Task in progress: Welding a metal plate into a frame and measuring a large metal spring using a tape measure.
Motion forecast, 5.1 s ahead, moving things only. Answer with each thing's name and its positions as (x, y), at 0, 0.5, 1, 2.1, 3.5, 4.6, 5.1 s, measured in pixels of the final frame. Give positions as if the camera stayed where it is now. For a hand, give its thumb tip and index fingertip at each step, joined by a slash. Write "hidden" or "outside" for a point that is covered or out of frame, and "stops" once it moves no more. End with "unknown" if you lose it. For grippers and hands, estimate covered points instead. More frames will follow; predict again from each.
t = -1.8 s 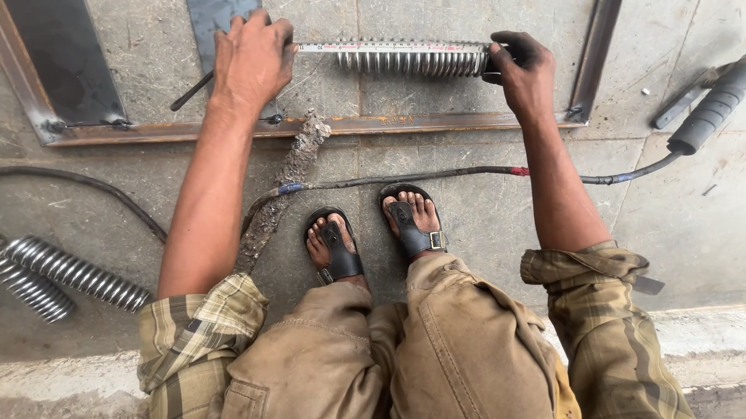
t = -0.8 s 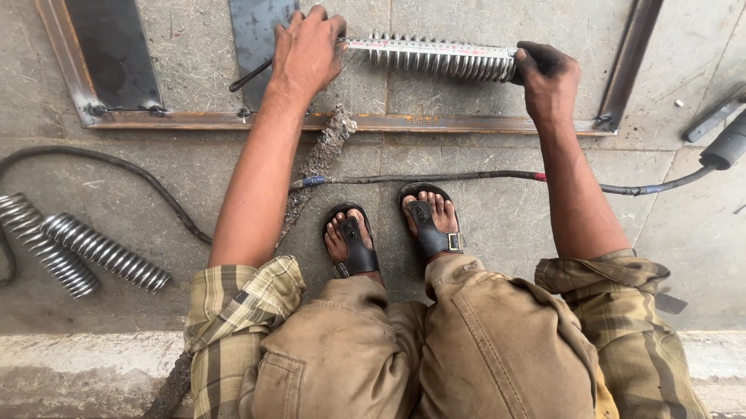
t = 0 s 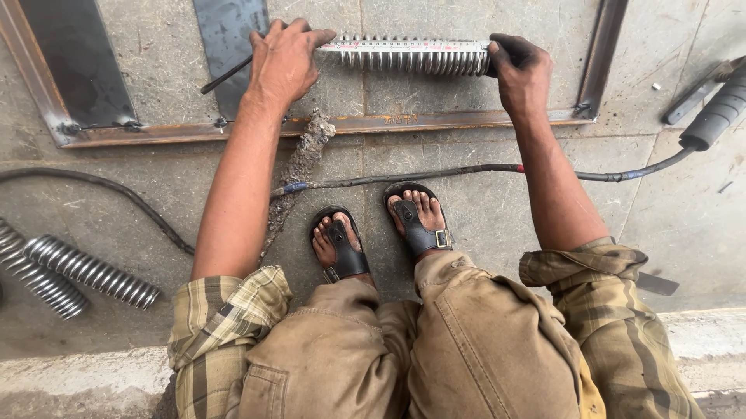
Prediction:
large shiny steel coil spring: (414, 59) (415, 58) (409, 61) (404, 91) (409, 98) stops
white tape measure with black strap: (317, 47) (310, 20) (311, 49) (281, 65) stops
small white chalk piece: (655, 86) (655, 86) (655, 86) (655, 86) hidden (410, 88) hidden
left hand: (305, 61)/(331, 36) (309, 25)/(311, 14) (334, 45)/(312, 19) (393, 81)/(398, 77) (402, 92)/(403, 85) (394, 85)/(401, 84) (394, 127)/(404, 83)
right hand: (492, 46)/(493, 38) (495, 53)/(505, 36) (489, 58)/(488, 49) (478, 66)/(476, 55) (438, 117)/(439, 107) (410, 97)/(424, 73) (414, 92)/(426, 71)

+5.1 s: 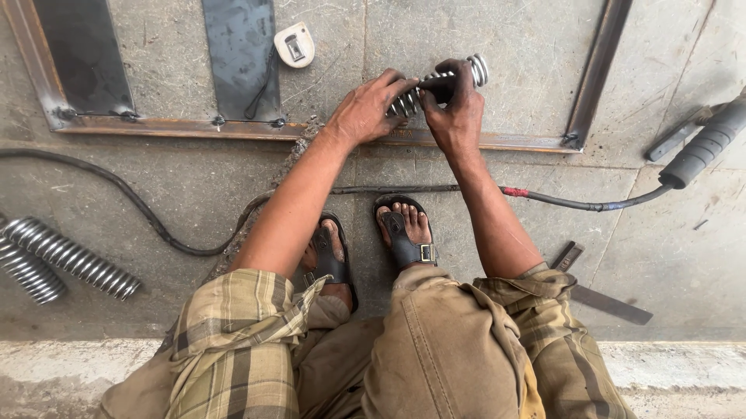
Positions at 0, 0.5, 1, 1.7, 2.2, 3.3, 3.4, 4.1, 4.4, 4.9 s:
left hand: (400, 124)/(414, 82) (399, 124)/(415, 81) (400, 127)/(418, 85) (405, 123)/(412, 77) (386, 133)/(383, 90) (372, 117)/(360, 92) stops
right hand: (425, 89)/(440, 69) (419, 92)/(436, 68) (425, 98)/(442, 73) (447, 181)/(447, 167) (492, 110)/(496, 102) (484, 93)/(487, 91) (484, 91)/(487, 90) (472, 93)/(489, 87) stops

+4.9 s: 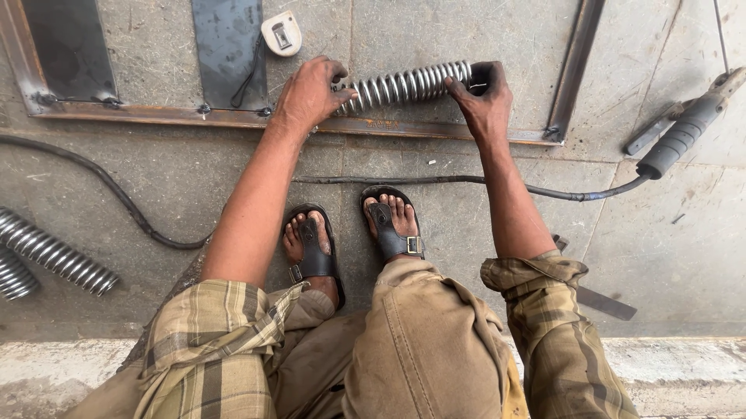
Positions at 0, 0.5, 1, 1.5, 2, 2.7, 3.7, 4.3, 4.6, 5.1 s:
right hand: (449, 80)/(471, 74) (446, 81)/(472, 72) (441, 81)/(472, 70) (430, 83)/(475, 68) (430, 83)/(475, 68) (420, 86)/(477, 65) (404, 96)/(458, 48) (396, 96)/(446, 46) (392, 95)/(441, 44) (379, 97)/(425, 45)

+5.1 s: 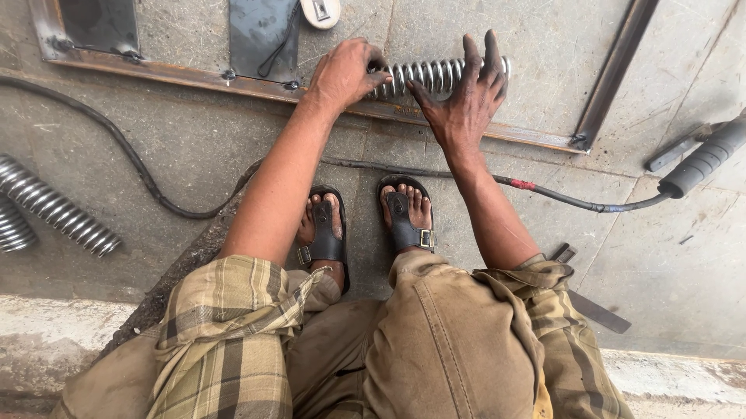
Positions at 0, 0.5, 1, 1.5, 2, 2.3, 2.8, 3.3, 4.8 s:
left hand: (388, 82)/(381, 67) (378, 83)/(383, 67) (367, 81)/(379, 67) (371, 81)/(379, 69) (372, 81)/(379, 70) (373, 82)/(379, 69) (371, 84)/(378, 70) (374, 81)/(376, 69) (365, 70)/(363, 58)
right hand: (409, 87)/(466, 38) (398, 83)/(456, 35) (390, 89)/(443, 35) (378, 90)/(431, 38) (370, 97)/(418, 41) (370, 96)/(417, 44) (374, 94)/(413, 47) (371, 119)/(377, 113) (462, 138)/(505, 107)

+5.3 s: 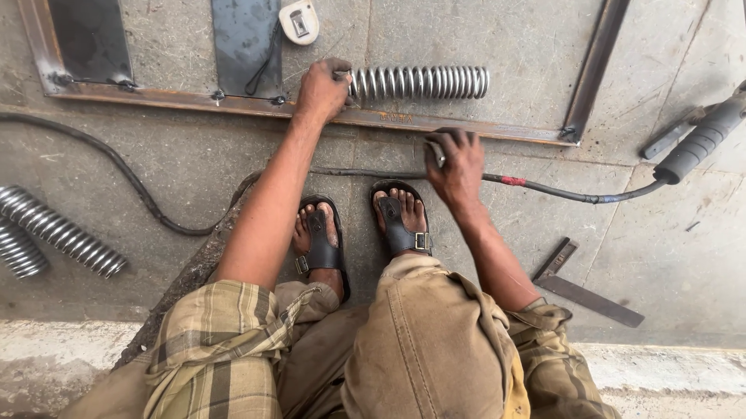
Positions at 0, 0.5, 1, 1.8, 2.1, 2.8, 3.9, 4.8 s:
right hand: (426, 145)/(430, 138) (448, 159)/(454, 147) (446, 158)/(450, 151) (448, 158)/(449, 153) (446, 157)/(448, 153) (441, 153)/(440, 148) (467, 123)/(506, 82) (464, 130)/(492, 83)

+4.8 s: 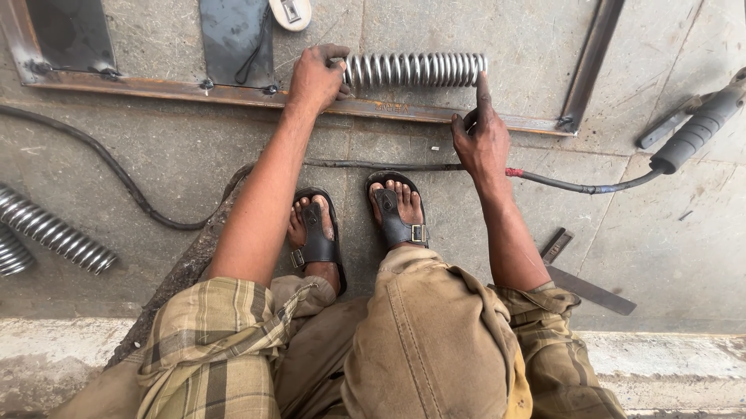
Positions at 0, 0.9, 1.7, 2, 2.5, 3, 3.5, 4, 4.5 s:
right hand: (459, 121)/(489, 73) (452, 121)/(469, 75) (455, 118)/(461, 73) (450, 119)/(455, 76) (445, 119)/(448, 74) (442, 121)/(445, 75) (442, 125)/(445, 76) (436, 147)/(438, 134) (431, 151)/(442, 150)

